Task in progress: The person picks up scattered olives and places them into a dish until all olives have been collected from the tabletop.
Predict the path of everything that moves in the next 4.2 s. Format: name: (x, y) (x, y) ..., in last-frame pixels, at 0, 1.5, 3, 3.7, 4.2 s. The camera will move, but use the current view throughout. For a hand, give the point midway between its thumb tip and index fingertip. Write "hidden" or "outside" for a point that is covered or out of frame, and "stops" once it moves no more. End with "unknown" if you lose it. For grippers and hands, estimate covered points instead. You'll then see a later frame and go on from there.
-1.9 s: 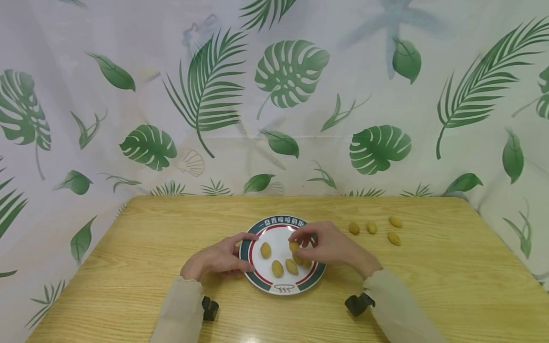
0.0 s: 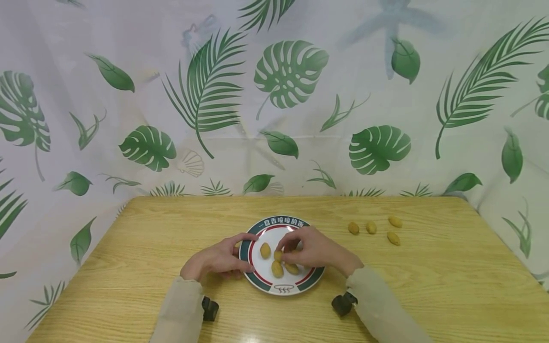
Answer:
right hand: (288, 249) (308, 238) (344, 238) (357, 239) (368, 239)

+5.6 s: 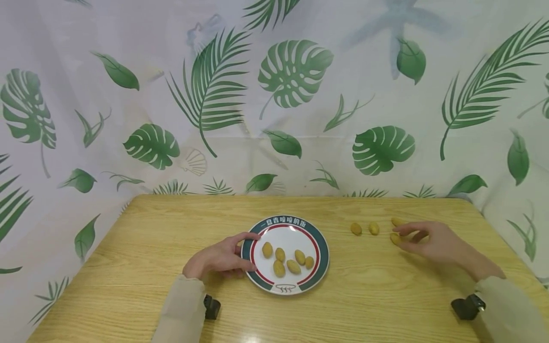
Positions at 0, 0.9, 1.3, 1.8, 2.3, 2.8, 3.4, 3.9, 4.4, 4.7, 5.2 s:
yellow-green olive: (396, 239) (394, 239) (394, 239) (390, 239) (382, 242) (371, 241) (355, 239) (345, 237) (336, 237) (330, 238) (320, 240)
right hand: (394, 234) (390, 234) (389, 235) (386, 236) (380, 237) (370, 235) (356, 235) (347, 234) (338, 234) (332, 235) (324, 237)

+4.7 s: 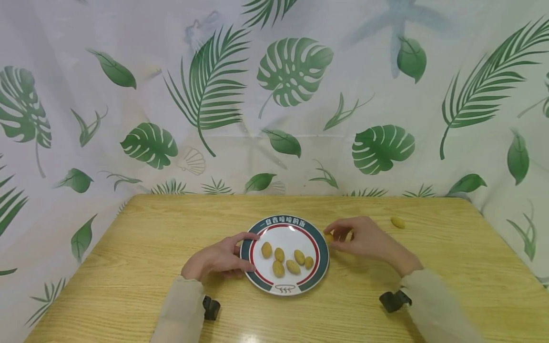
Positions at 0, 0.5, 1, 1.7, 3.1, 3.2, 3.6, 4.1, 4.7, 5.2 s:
yellow-green olive: (329, 238) (320, 240) (312, 243) (308, 245) (303, 245) stops
right hand: (332, 235) (323, 236) (316, 238) (312, 242) (318, 238) (320, 237) (329, 235) (339, 234) (352, 233) (365, 230)

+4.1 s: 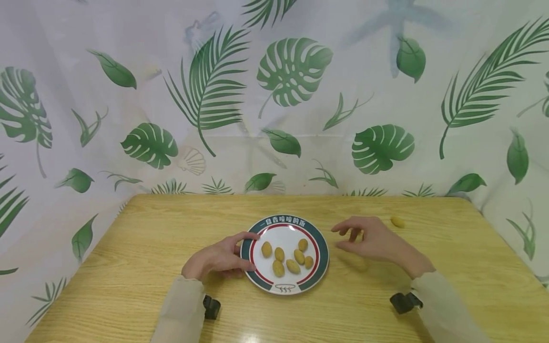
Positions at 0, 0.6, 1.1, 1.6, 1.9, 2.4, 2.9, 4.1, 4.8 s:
yellow-green olive: (373, 227) (373, 227) (373, 227) (373, 227) (373, 227) (372, 227) (371, 227) (365, 226) (353, 226)
right hand: (339, 234) (352, 232) (365, 229) (371, 225) (373, 223) (373, 223) (370, 224) (364, 222) (354, 223)

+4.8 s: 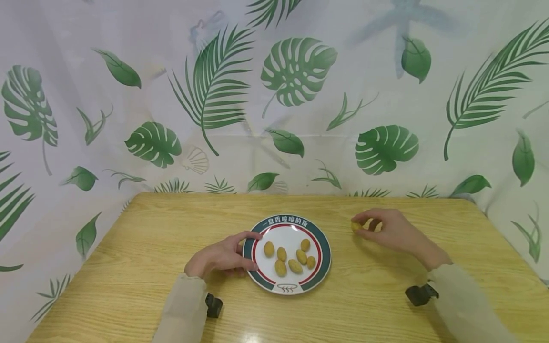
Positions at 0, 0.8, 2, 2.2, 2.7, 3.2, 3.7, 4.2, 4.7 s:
yellow-green olive: (356, 227) (341, 228) (324, 237) (321, 239) (317, 243) (310, 246) stops
right hand: (357, 223) (343, 226) (326, 235) (325, 236) (320, 239) (313, 242) (313, 243) (314, 245) (318, 239)

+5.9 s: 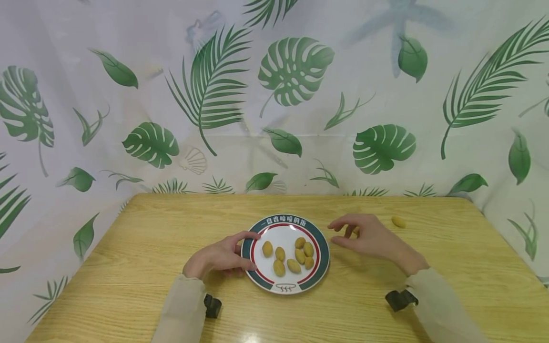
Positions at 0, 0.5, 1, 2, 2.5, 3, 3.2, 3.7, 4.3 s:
yellow-green olive: (356, 228) (356, 228) (356, 228) (356, 227) (356, 227) (355, 228) (355, 227) (352, 227) (344, 228)
right hand: (335, 230) (343, 228) (350, 226) (358, 223) (356, 224) (355, 225) (355, 225) (353, 224) (346, 225)

